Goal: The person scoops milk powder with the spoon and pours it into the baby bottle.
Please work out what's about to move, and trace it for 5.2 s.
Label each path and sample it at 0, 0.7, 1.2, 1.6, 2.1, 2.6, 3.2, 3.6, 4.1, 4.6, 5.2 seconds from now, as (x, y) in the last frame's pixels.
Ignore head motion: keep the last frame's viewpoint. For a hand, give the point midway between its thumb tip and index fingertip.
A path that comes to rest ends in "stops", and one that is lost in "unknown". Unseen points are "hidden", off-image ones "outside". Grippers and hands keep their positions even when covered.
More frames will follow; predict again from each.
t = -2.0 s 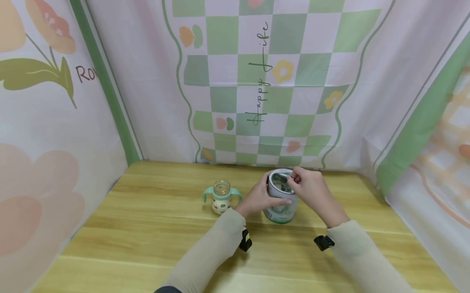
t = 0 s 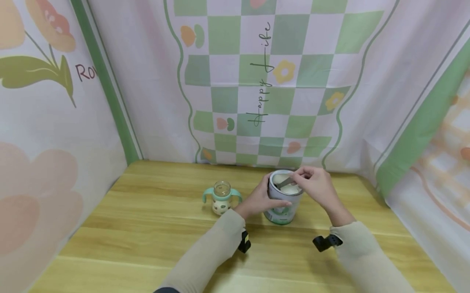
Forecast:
metal measuring spoon: (286, 182) (289, 181) (293, 178) (296, 177) (296, 175) (291, 174) (282, 172) (273, 173) (261, 173) (250, 172) (240, 176)
left hand: (294, 185) (293, 186) (293, 186) (293, 186) (294, 186) (288, 186) (277, 184) (265, 180) (243, 183) (237, 188) (237, 190)
right hand: (301, 177) (311, 174) (316, 172) (319, 171) (319, 169) (315, 166) (305, 165) (297, 166) (284, 165) (272, 164) (261, 167)

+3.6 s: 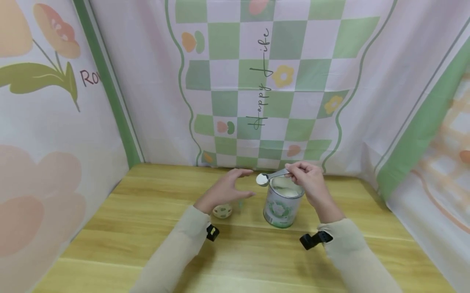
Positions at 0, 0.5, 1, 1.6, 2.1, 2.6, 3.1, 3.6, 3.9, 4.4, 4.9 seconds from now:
metal measuring spoon: (272, 176) (260, 176) (249, 175) (239, 178) (232, 181) (231, 184) (229, 188) (230, 190) stops
left hand: (264, 182) (243, 186) (237, 191) stops
right hand: (296, 168) (283, 168) (271, 166) (260, 169) (252, 172) (249, 177) (245, 182) (245, 191) (247, 196) (249, 199) (249, 199)

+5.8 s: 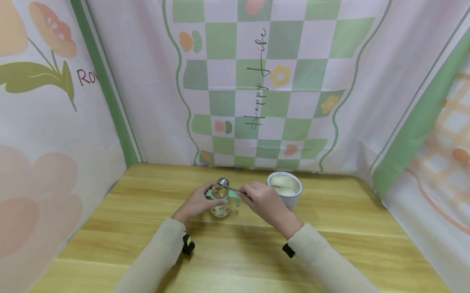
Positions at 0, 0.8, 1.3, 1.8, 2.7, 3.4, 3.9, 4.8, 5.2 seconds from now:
metal measuring spoon: (231, 188) (233, 184) (236, 182) (246, 179) (275, 174) (291, 179) (291, 184) (283, 183) (281, 185)
left hand: (233, 191) (233, 191) (233, 191) (236, 190) (254, 180) (278, 186) (284, 185) (291, 185) (297, 187)
right hand: (249, 195) (252, 187) (257, 181) (268, 178) (298, 173) (314, 177) (308, 181) (296, 184) (289, 186)

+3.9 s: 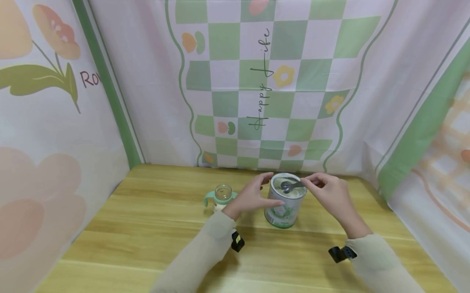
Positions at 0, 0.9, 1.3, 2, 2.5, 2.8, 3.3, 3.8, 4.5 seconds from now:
metal measuring spoon: (295, 186) (287, 184) (285, 186) (282, 189) (288, 188) (290, 187) (291, 186) (293, 186) (295, 186)
left hand: (288, 187) (295, 186) (301, 188) stops
right hand: (312, 183) (300, 185) (293, 188) (293, 193) (305, 183) (311, 181) (311, 183) (315, 182) (318, 181)

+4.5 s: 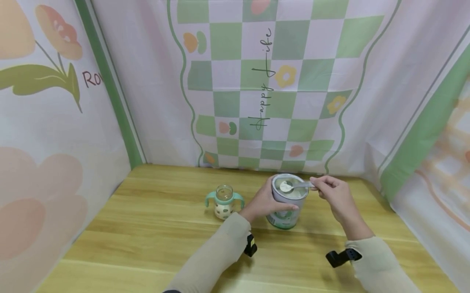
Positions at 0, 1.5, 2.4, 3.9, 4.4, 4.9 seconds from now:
metal measuring spoon: (297, 186) (294, 178) (270, 177) (236, 182) (232, 186) (231, 189)
left hand: (299, 189) (290, 183) (263, 177) (240, 193) stops
right hand: (320, 182) (318, 175) (293, 173) (255, 177) (249, 182) (244, 190)

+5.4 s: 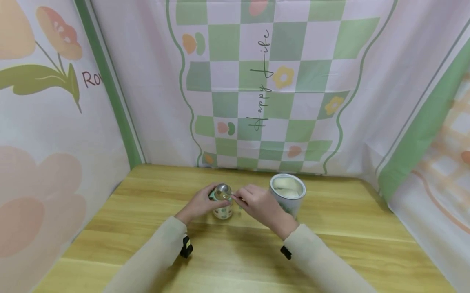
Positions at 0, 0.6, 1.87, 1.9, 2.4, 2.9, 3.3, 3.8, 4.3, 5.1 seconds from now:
metal measuring spoon: (230, 193) (230, 193) (235, 183) (235, 183) (241, 182) (255, 178) (272, 177) (284, 175) (294, 179) (295, 187)
left hand: (237, 192) (237, 193) (236, 192) (236, 192) (237, 193) (237, 193) (238, 194) (243, 188) (257, 179) (284, 186)
right hand: (244, 198) (246, 201) (255, 184) (255, 184) (263, 180) (278, 176) (295, 174) (307, 173) (317, 175) (314, 182)

